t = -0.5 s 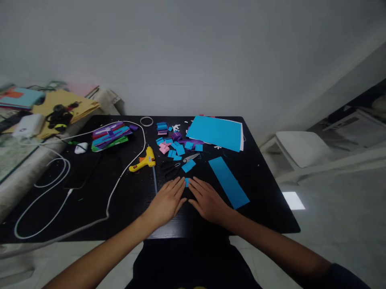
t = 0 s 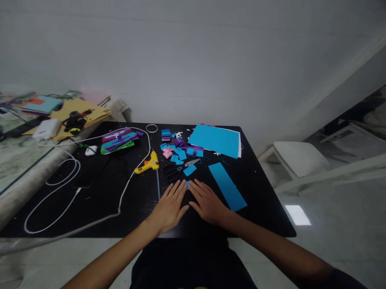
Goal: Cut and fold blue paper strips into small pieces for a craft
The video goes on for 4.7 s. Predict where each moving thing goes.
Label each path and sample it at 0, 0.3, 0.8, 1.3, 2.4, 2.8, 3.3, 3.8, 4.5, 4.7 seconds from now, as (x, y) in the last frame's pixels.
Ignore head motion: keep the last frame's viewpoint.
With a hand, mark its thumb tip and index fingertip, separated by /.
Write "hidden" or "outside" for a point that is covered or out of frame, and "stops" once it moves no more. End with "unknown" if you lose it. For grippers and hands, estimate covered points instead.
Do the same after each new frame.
small folded blue paper piece: (188, 184) (187, 184) (187, 185) (187, 184) (187, 184) (187, 185) (188, 184) (189, 188) (193, 189) (181, 162)
left hand: (188, 206)/(190, 185) (190, 207)/(190, 185) (193, 211)/(189, 184) (193, 210)/(190, 185) (193, 211)/(190, 184) (193, 210)/(188, 183) (182, 198)/(182, 185) (189, 188)/(188, 193) (193, 190)/(188, 196) (187, 165)/(183, 167)
right hand: (191, 202)/(186, 185) (190, 203)/(186, 186) (191, 205)/(187, 185) (190, 204)/(187, 185) (191, 205)/(188, 186) (190, 206)/(187, 186) (191, 187)/(188, 187) (190, 189)/(190, 190) (193, 195)/(194, 188) (207, 183)/(207, 178)

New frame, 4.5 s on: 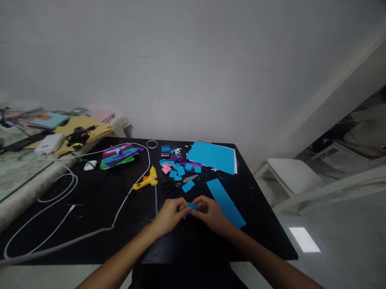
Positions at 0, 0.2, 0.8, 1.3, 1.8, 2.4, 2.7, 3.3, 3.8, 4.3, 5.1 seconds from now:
small folded blue paper piece: (192, 206) (180, 178) (178, 176) (178, 176) hidden hidden hidden hidden hidden hidden hidden
long blue paper strip: (226, 202) (226, 202) (221, 201) (218, 202) (194, 179) (184, 165) (186, 166) (181, 164) (177, 174) (176, 179) (170, 169)
left hand: (192, 206)/(187, 214) (186, 181)/(182, 183) (189, 193)/(190, 196) (195, 195)/(196, 199) (194, 165)/(188, 170) (179, 147)/(184, 157) (184, 151)/(187, 160) (190, 154)/(188, 160) (194, 164)/(190, 166) (191, 158)/(191, 165) (177, 146)/(174, 153)
right hand: (191, 212)/(193, 205) (206, 199)/(206, 194) (223, 205)/(220, 190) (218, 195)/(217, 188) (203, 158)/(197, 163) (189, 151)/(191, 159) (190, 153)/(190, 156) (191, 152)/(189, 156) (189, 155)/(190, 156) (192, 155)/(192, 152) (175, 181)/(174, 183)

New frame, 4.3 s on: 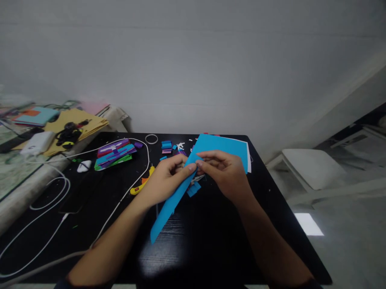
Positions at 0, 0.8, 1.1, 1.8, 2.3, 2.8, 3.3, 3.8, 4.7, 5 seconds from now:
long blue paper strip: (175, 198) (167, 182) (167, 182) (170, 186) (180, 187) (181, 190) (180, 189) (177, 191) (177, 194) (175, 194)
left hand: (196, 165)/(195, 172) (177, 148)/(173, 157) (177, 147)/(173, 158) (183, 151)/(180, 159) (194, 161)/(192, 160) (196, 167)/(192, 167) (196, 166)/(191, 168) (194, 163)/(188, 166) (195, 167)/(189, 171) (192, 165)/(188, 169)
right hand: (196, 162)/(196, 156) (175, 196)/(174, 197) (177, 197)/(176, 199) (216, 151)/(217, 151) (199, 159)/(198, 154) (196, 163)/(199, 160) (195, 163)/(199, 162) (195, 166)/(196, 166) (196, 169)/(196, 168) (197, 174)/(194, 163)

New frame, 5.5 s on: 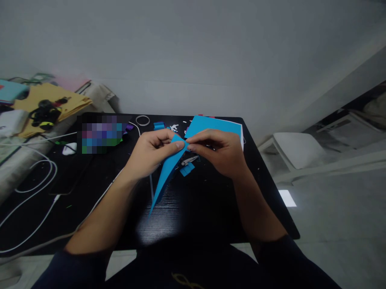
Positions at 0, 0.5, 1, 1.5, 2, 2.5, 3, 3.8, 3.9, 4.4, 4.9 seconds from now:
long blue paper strip: (166, 170) (165, 172) (166, 172) (165, 174) (166, 170) (168, 170) (174, 169) (177, 166) (179, 166) (188, 147) (172, 141)
left hand: (185, 144)/(180, 149) (186, 146)/(181, 151) (188, 147)/(182, 151) (187, 147)/(182, 151) (185, 144)/(179, 149) (187, 144)/(180, 149) (182, 139)/(181, 148) (187, 144)/(181, 149) (188, 144)/(183, 152) (185, 148)/(179, 153) (160, 125)/(156, 130)
right hand: (188, 147)/(186, 141) (187, 149)/(186, 144) (188, 149)/(186, 146) (187, 150)/(186, 146) (187, 147)/(187, 143) (188, 146)/(187, 142) (190, 143)/(190, 145) (195, 137)/(197, 141) (193, 140)/(196, 141) (217, 119)/(217, 123) (199, 160)/(200, 159)

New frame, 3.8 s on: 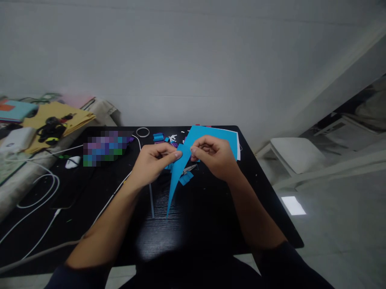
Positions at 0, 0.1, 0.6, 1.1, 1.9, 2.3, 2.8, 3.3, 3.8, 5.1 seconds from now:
long blue paper strip: (176, 176) (177, 176) (185, 157) (171, 152) (190, 180) (192, 179) (197, 188) (200, 185) (200, 187) (201, 188)
left hand: (184, 154)/(179, 159) (185, 155)/(181, 162) (182, 158)/(178, 163) (159, 138)/(155, 142) (188, 161)/(181, 170) (189, 162)/(182, 171) (181, 165)/(185, 157) (181, 164)/(183, 158) (181, 166)/(186, 159) (182, 166)/(185, 161)
right hand: (191, 148)/(194, 151) (190, 150)/(192, 151) (211, 131)/(211, 134) (196, 169)/(198, 168) (183, 156)/(184, 148) (183, 155)/(185, 149) (184, 161)/(184, 152) (183, 161)/(183, 152) (184, 163)/(184, 153) (184, 165)/(185, 152)

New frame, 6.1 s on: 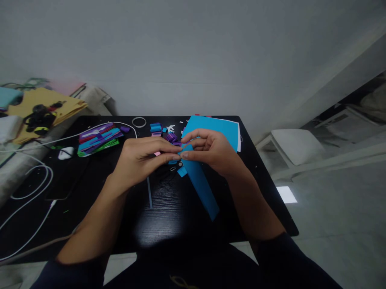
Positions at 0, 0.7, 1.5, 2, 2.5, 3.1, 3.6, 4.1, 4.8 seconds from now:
long blue paper strip: (201, 181) (200, 181) (192, 172) (189, 167) (190, 164) (192, 167) (195, 177) (189, 195) (197, 197)
left hand: (179, 158)/(182, 153) (180, 158)/(182, 151) (175, 148)/(172, 154) (174, 147)/(171, 153) (172, 142)/(170, 148) (179, 142)/(177, 145) (173, 157)/(168, 165) (165, 185)/(163, 192) (187, 207)/(191, 204)
right hand: (181, 157)/(182, 143) (181, 155)/(182, 142) (182, 148)/(182, 141) (182, 141)/(180, 145) (182, 139)/(181, 150) (177, 146)/(179, 155) (191, 171)/(193, 177) (203, 192)/(206, 196) (204, 193)/(199, 191)

